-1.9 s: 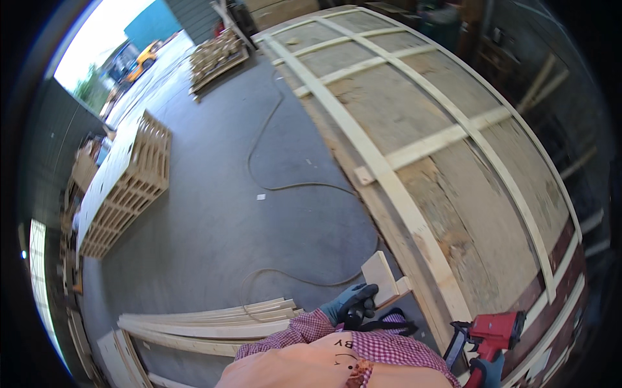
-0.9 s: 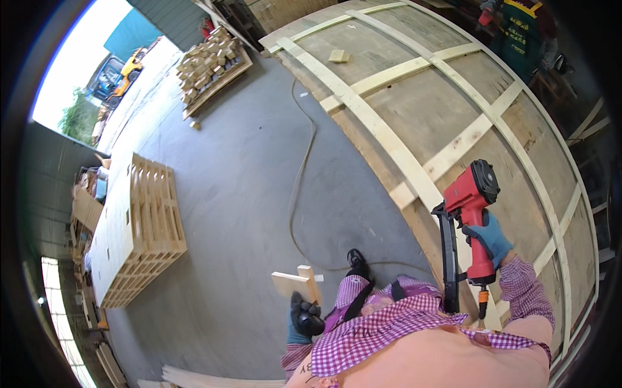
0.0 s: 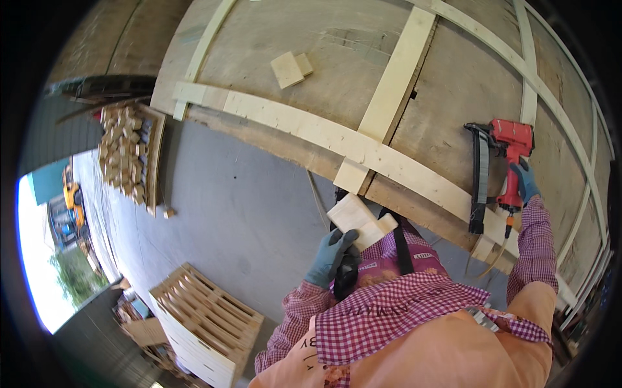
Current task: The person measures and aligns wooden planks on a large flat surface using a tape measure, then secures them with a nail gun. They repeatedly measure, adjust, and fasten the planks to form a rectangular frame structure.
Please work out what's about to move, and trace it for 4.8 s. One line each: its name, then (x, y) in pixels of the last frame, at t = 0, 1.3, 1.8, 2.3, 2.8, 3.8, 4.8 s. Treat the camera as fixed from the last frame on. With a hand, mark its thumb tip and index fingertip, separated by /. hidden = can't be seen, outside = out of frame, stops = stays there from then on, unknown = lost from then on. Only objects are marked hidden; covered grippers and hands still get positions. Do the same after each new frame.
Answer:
T-shaped wooden spacer block: (361, 221) (451, 131) stops
black tape measure with green blade: (346, 275) (378, 174) (373, 194) (457, 208) (474, 202) (390, 137) (428, 165)
stepped wooden block: (291, 69) (291, 69) (291, 69) (291, 69) (299, 52) (295, 19) (295, 19)
left hand: (355, 232)/(356, 238) (375, 156)/(367, 138) (372, 187)/(368, 188) (205, 83)/(220, 85) (304, 72)/(284, 48) (311, 117)/(310, 109) (295, 105)/(299, 86)
right hand: (514, 163)/(516, 158) (373, 184)/(387, 156) (363, 212)/(378, 164) (453, 240)/(458, 214) (464, 214)/(466, 191) (385, 148)/(389, 138) (420, 171)/(424, 158)

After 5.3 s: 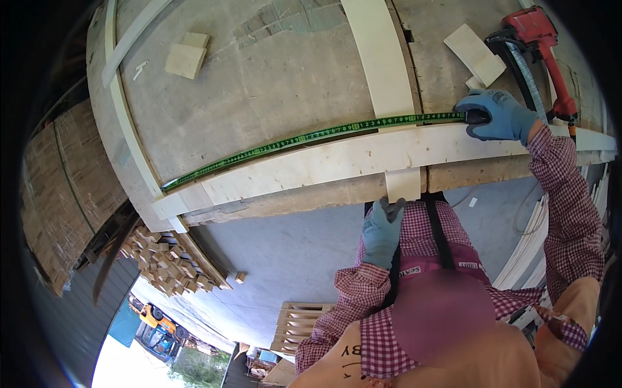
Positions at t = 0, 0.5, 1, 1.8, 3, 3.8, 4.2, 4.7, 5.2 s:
black tape measure with green blade: (476, 116) (477, 116) (477, 117) (476, 118) (476, 124) (488, 94) (485, 83) (468, 60) (467, 58)
left hand: (404, 208)/(392, 200) (396, 208)/(387, 208) (396, 211)/(387, 208) (422, 202)/(375, 186) (431, 188)/(378, 176) (435, 185)/(384, 174) (434, 185)/(385, 173) (434, 187)/(382, 174) (434, 191)/(381, 180)
right hand: (475, 130)/(464, 108) (472, 129)/(463, 108) (472, 129)/(464, 109) (472, 131)/(464, 107) (473, 136)/(464, 105) (488, 104)/(473, 83) (491, 90)/(474, 68) (468, 73)/(454, 46) (462, 70)/(451, 44)

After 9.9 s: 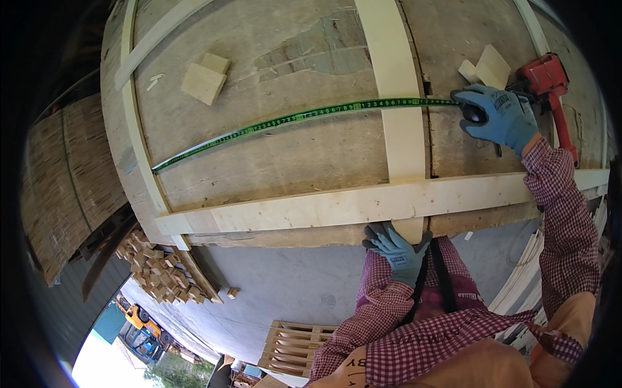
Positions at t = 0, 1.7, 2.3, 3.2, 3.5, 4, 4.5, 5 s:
T-shaped wooden spacer block: (488, 68) (488, 68) (488, 68) (474, 75) (420, 240) (411, 227) (413, 229) (410, 234)
black tape measure with green blade: (472, 113) (412, 291) (358, 280) (375, 299) (393, 296) (414, 266) (417, 264) (414, 270)
right hand: (467, 124)/(461, 94) (408, 319)/(424, 253) (500, 152)/(507, 118) (466, 100)/(480, 87) (445, 250)/(448, 239) (432, 246)/(432, 234) (518, 199)/(534, 182) (548, 107)/(549, 95)

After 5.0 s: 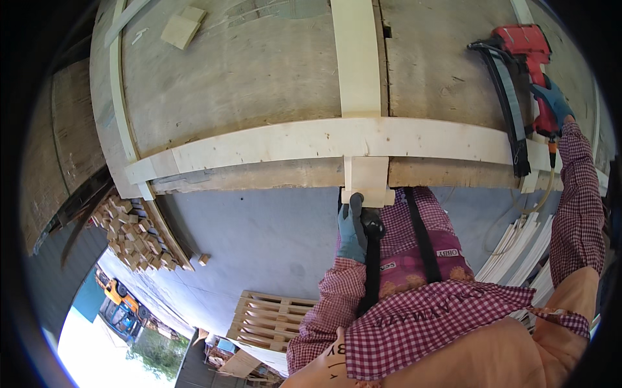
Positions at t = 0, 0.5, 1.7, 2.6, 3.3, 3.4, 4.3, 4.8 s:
red pneumatic nail gun: (524, 64) (533, 65) (455, 130) (455, 134) (450, 145) (451, 146) (444, 170) (467, 225)
black tape measure with green blade: (373, 225) (375, 223) (388, 211) (392, 213) (391, 215) (391, 215) (387, 212) (382, 209)
left hand: (356, 195)/(365, 195) (356, 194)/(365, 195) (363, 183)/(367, 178) (363, 185)/(364, 182) (364, 186)/(366, 185) (365, 186)/(366, 185) (361, 185)/(364, 180) (359, 180)/(369, 179)
right hand: (532, 83)/(535, 74) (539, 78)/(538, 71) (448, 164)/(444, 174) (446, 172)/(448, 180) (439, 185)/(444, 194) (438, 185)/(442, 195) (441, 222)/(446, 221) (450, 267)/(450, 250)

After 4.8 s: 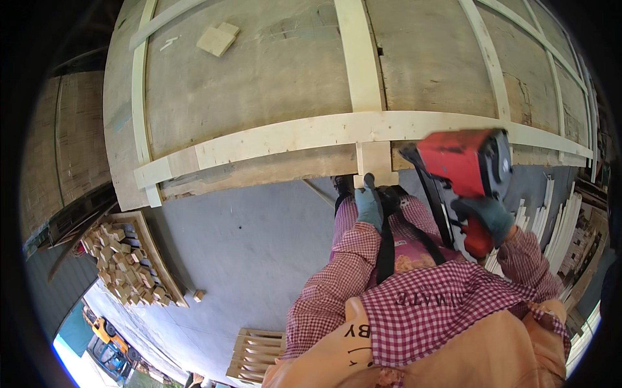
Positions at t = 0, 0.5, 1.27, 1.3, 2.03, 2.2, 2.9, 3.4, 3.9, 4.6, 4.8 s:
red pneumatic nail gun: (465, 175) (488, 259) (503, 271) (504, 271) (537, 255) (543, 252) (597, 179) (591, 137) (597, 139) stops
T-shaped wooden spacer block: (375, 164) (436, 168) (598, 213) (603, 229) (591, 190) (584, 162) (590, 149) (592, 174) (597, 159) (599, 148) (598, 142)
black tape measure with green blade: (389, 200) (397, 208) (568, 205) (574, 214) (577, 181) (573, 167) (587, 166) (589, 188) (592, 174) (586, 167) (585, 168)
left hand: (367, 175)/(373, 177) (396, 174)/(399, 178) (577, 196)/(569, 199) (584, 205)/(577, 208) (583, 178)/(576, 178) (577, 157)/(571, 161) (589, 153)/(585, 156) (590, 183)/(589, 181) (593, 166)/(590, 163) (588, 156)/(582, 152) (586, 155)/(580, 152)
right hand: (462, 215)/(457, 203) (469, 275)/(470, 279) (493, 274)/(488, 279) (497, 271)/(492, 276) (537, 249)/(532, 254) (543, 246)/(538, 251) (593, 184)/(593, 182) (589, 140)/(588, 138) (595, 144)/(596, 142) (589, 143)/(586, 143) (588, 146)/(586, 146)

